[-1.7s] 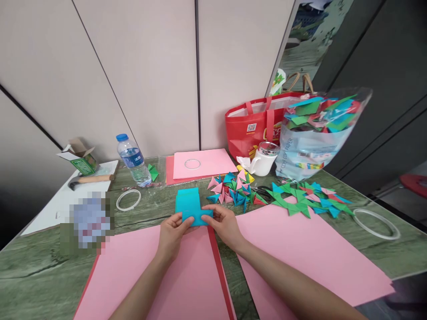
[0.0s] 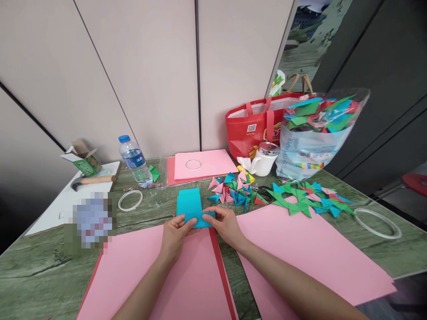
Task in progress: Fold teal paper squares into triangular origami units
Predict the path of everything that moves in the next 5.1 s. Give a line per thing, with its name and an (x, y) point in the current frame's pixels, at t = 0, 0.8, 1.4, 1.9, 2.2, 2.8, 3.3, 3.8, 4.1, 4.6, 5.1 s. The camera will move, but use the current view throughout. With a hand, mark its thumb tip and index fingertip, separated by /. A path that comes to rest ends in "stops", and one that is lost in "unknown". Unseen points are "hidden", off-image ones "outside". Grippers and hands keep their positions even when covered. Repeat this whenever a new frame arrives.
creased teal paper square: (199, 220) (198, 220) (199, 222) (200, 222) (201, 222) (203, 218) (204, 219) (202, 217) (200, 216) (194, 214) (209, 206)
left hand: (196, 220)/(197, 216) (197, 220)/(197, 216) (202, 227)/(202, 222) (204, 226)/(201, 226) (201, 226)/(198, 204) (199, 225)/(202, 217) (201, 228)/(202, 218) (201, 228)/(199, 214) (201, 225)/(197, 213) (194, 223)/(193, 213) (180, 211)/(180, 203)
right hand: (204, 216)/(202, 214) (204, 216)/(202, 214) (205, 218)/(203, 219) (205, 217)/(203, 218) (206, 217)/(204, 218) (202, 228)/(201, 208) (204, 230)/(203, 218) (205, 226)/(203, 208) (207, 223)/(205, 205) (215, 205)/(213, 201) (213, 208)/(210, 204)

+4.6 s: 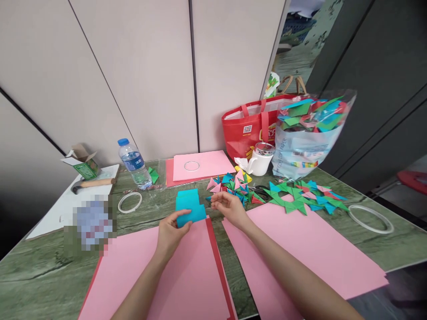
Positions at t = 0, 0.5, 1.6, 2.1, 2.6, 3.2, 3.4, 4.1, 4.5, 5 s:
creased teal paper square: (193, 214) (207, 206) (207, 203) (198, 215) (196, 219) (196, 218) (199, 214) (196, 219) stops
left hand: (193, 223)/(191, 213) (179, 212)/(179, 203) (183, 212)/(182, 208) (196, 220)/(199, 217) (196, 220)/(195, 224) (192, 221)/(195, 219) (188, 216)/(200, 213) (197, 222)/(199, 219) stops
right hand: (213, 205)/(211, 201) (211, 208)/(208, 204) (211, 205)/(208, 202) (197, 230)/(194, 215) (203, 217)/(201, 219) (206, 228)/(200, 218) (204, 214)/(206, 214) (202, 218)/(200, 211) stops

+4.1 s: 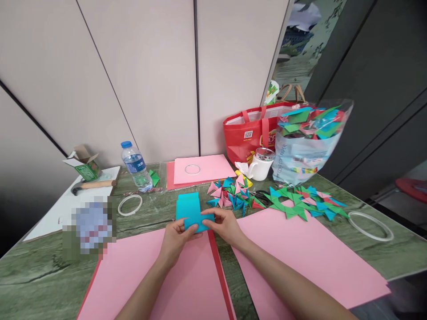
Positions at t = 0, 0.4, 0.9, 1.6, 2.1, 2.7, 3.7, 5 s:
right hand: (203, 222)/(201, 215) (203, 222)/(200, 216) (203, 221)/(201, 218) (203, 221)/(201, 218) (203, 222)/(205, 216) (203, 222)/(204, 216) (201, 233)/(203, 226) (202, 227)/(200, 225)

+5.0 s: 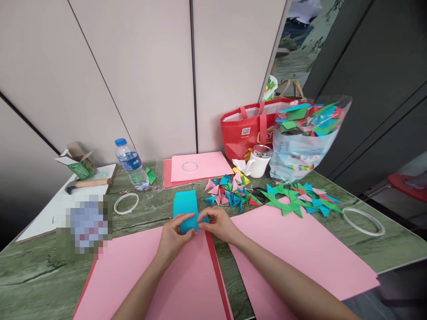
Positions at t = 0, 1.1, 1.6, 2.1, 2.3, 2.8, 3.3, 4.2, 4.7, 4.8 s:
creased teal paper square: (193, 223) (210, 200) (190, 218) (195, 217) (199, 214) stops
left hand: (195, 230)/(196, 216) (187, 219)/(184, 216) (191, 219)/(184, 218) unknown
right hand: (199, 226)/(197, 223) (213, 206)/(214, 197) (194, 234)/(195, 227) (205, 215)/(207, 214) (207, 211)/(203, 209) (202, 221)/(198, 208) (198, 230)/(196, 210) (199, 225)/(204, 209) stops

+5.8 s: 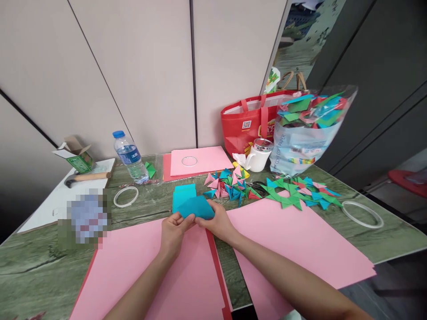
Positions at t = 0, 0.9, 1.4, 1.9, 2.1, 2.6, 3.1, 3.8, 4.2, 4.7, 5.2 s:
left hand: (196, 216)/(194, 212) (195, 218)/(194, 213) (186, 209)/(182, 201) (189, 211)/(182, 193) (188, 211)/(189, 200) (190, 213)/(191, 203) (189, 213)/(191, 204) (197, 218)/(194, 206) (197, 217)/(194, 206) (197, 219)/(196, 210) (196, 218)/(195, 211)
right hand: (197, 219)/(198, 210) (197, 219)/(197, 208) (201, 211)/(202, 204) (201, 210)/(196, 208) (200, 211)/(196, 209) (203, 209)/(195, 208) (198, 216)/(200, 214) stops

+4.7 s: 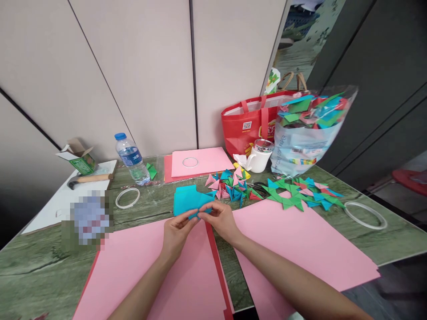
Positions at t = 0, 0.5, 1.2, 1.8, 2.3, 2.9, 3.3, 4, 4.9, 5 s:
creased teal paper square: (199, 204) (199, 203) (197, 203) (196, 204) (197, 209) (197, 209) (197, 213) (197, 207) stops
left hand: (199, 220)/(197, 211) (198, 219)/(197, 212) (197, 219)/(195, 210) (194, 218)/(192, 210) (192, 221)/(193, 216) (190, 213)/(191, 204) (188, 213)/(190, 204) (193, 215)/(192, 204) (196, 218)/(191, 203) (195, 217)/(189, 202)
right hand: (199, 214)/(200, 212) (199, 214)/(203, 213) (198, 214)/(203, 212) (201, 214)/(205, 201) (207, 204)/(205, 201) (202, 213)/(197, 211) (198, 225)/(196, 217) (199, 217)/(204, 211) (199, 215)/(202, 210) (200, 215)/(202, 207)

